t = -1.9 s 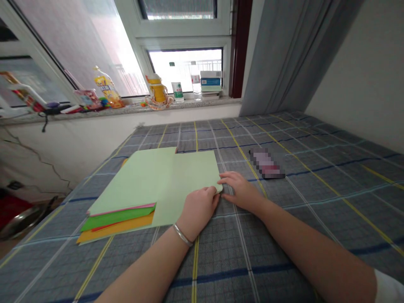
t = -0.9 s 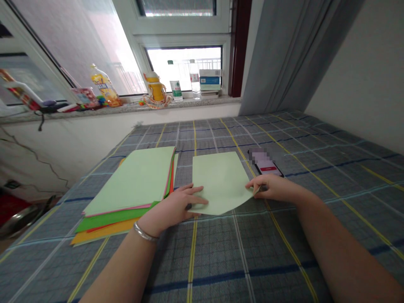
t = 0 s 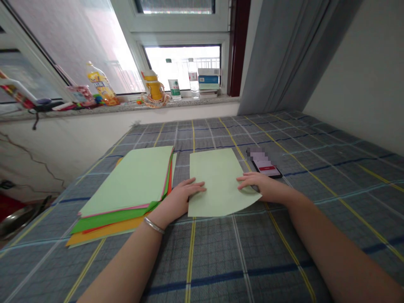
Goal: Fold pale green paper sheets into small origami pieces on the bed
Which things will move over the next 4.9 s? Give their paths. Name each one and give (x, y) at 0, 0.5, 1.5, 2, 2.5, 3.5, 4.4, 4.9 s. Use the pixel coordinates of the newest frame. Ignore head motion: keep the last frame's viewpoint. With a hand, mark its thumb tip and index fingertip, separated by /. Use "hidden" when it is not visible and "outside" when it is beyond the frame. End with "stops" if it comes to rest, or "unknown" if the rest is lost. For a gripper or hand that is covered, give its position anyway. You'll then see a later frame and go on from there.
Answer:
pale green paper sheet: (218, 179) (219, 177) (221, 183) (221, 183) (218, 193) (221, 193) stops
left hand: (197, 202)/(207, 192) (195, 198)/(205, 196) (194, 187)/(191, 184) (197, 185)/(192, 174) (193, 179)/(193, 177) (195, 177)/(192, 169) (194, 177)/(191, 172) (193, 176)/(190, 174)
right hand: (249, 199)/(240, 191) (253, 201)/(243, 196) (244, 179)/(244, 171) (239, 180)/(245, 165) (240, 188)/(235, 179) (243, 172)/(243, 161) (243, 171)/(242, 165) (242, 171)/(242, 166)

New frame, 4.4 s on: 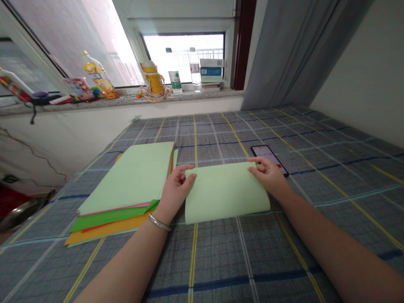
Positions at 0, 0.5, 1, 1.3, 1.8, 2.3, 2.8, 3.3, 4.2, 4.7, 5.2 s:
left hand: (197, 175)/(193, 169) (195, 174)/(192, 171) (196, 172)/(196, 171) (196, 173)/(198, 173) (200, 174)/(204, 173) (211, 182)/(210, 175) (218, 189)/(214, 176) (222, 193)/(213, 176) (228, 198)/(222, 177) (225, 196)/(222, 178) (226, 214)/(222, 177)
right hand: (249, 169)/(247, 163) (247, 169)/(247, 164) (241, 170)/(242, 166) (242, 169)/(241, 166) (242, 170)/(242, 166) (242, 170)/(241, 166) (242, 169)/(242, 166) (242, 170)/(241, 166) (229, 191)/(223, 182) (229, 212)/(221, 182) (238, 212)/(230, 174)

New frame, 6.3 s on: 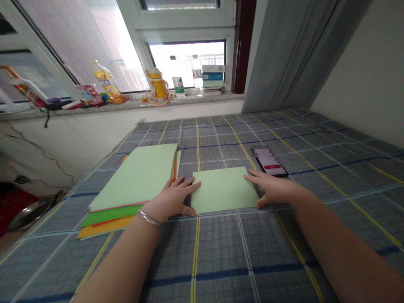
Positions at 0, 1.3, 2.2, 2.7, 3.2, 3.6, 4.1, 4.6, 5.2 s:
pale green paper sheet: (223, 189) (221, 183) (219, 178) (217, 178) (214, 175) (212, 175) (210, 176) (219, 173) (226, 174)
left hand: (195, 216)/(200, 184) (219, 202)/(222, 197) (227, 197)/(224, 195) (225, 194)/(221, 196) (217, 188)/(218, 189) (215, 189)/(216, 190) (225, 192)/(223, 193) (220, 188)/(218, 191) (199, 186)/(197, 188)
right hand: (260, 208)/(246, 176) (237, 203)/(231, 194) (231, 193)/(231, 194) (235, 191)/(233, 193) (249, 181)/(247, 182) (237, 183)/(237, 183) (230, 189)/(230, 189) (237, 185)/(238, 187) (246, 184)/(249, 186)

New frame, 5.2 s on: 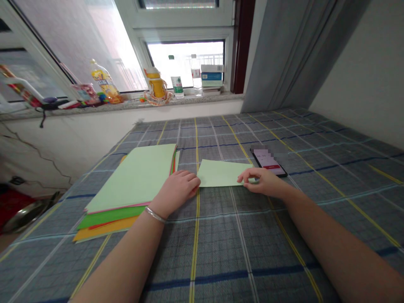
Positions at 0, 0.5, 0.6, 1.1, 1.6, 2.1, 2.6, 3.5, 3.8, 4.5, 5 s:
pale green paper sheet: (225, 174) (226, 177) (226, 177) (225, 177) (218, 175) (228, 178) (232, 185) (227, 190) (226, 186) stops
left hand: (198, 186)/(196, 189) (191, 187)/(192, 189) (193, 185)/(195, 186) (204, 190)/(195, 187) (205, 180)/(201, 168) (211, 179)/(214, 185) (218, 185)/(228, 183) (212, 178)/(218, 172) (203, 174)/(208, 168) (202, 174)/(205, 171) (206, 175)/(206, 171)
right hand: (246, 185)/(248, 186) (248, 193)/(243, 187) (251, 196)/(239, 183) (255, 178)/(246, 182) (237, 182)/(237, 182) (235, 177)/(238, 177) (235, 173)/(239, 175) (226, 180)/(226, 174) (236, 174)/(236, 168) (238, 172)/(237, 169) (238, 170)/(239, 168)

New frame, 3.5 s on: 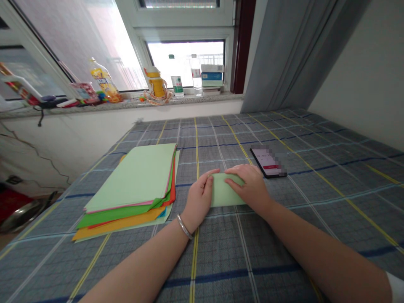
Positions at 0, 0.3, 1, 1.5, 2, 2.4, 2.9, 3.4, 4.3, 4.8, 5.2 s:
left hand: (212, 177)/(218, 172) (203, 174)/(208, 168) (202, 174)/(205, 171) (206, 175)/(206, 171) (202, 177)/(206, 176) (201, 179)/(207, 173) (201, 179)/(212, 179) (221, 191)/(214, 179) (226, 194)/(224, 180) (216, 185)/(211, 174) (205, 175)/(207, 173)
right hand: (226, 180)/(226, 174) (236, 174)/(236, 168) (238, 172)/(237, 168) (238, 170)/(239, 168) (235, 174)/(236, 173) (236, 175)/(235, 175) (236, 175)/(232, 176) (236, 174)/(232, 176) (236, 175)/(232, 176) (237, 175)/(234, 174) (237, 169)/(236, 169)

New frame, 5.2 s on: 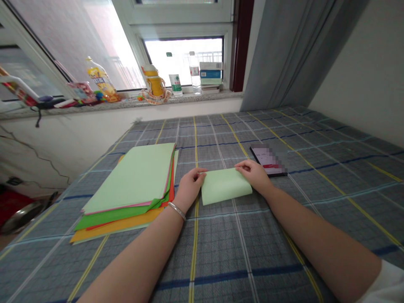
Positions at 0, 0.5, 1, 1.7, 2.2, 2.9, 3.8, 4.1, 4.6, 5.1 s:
left hand: (204, 175)/(206, 172) (204, 174)/(204, 173) (203, 176)/(205, 179) (204, 176)/(206, 179) (210, 179)/(214, 181) (223, 189)/(220, 177) (226, 197)/(220, 176) (224, 204)/(220, 178) (214, 205)/(216, 179) (205, 205)/(207, 179)
right hand: (237, 168)/(235, 169) (237, 169)/(235, 169) (237, 174)/(234, 174) (237, 173)/(233, 174) (237, 174)/(233, 174) (235, 173)/(231, 168) (224, 205)/(221, 174) (233, 202)/(226, 174) (242, 202)/(233, 173) (244, 202)/(236, 173)

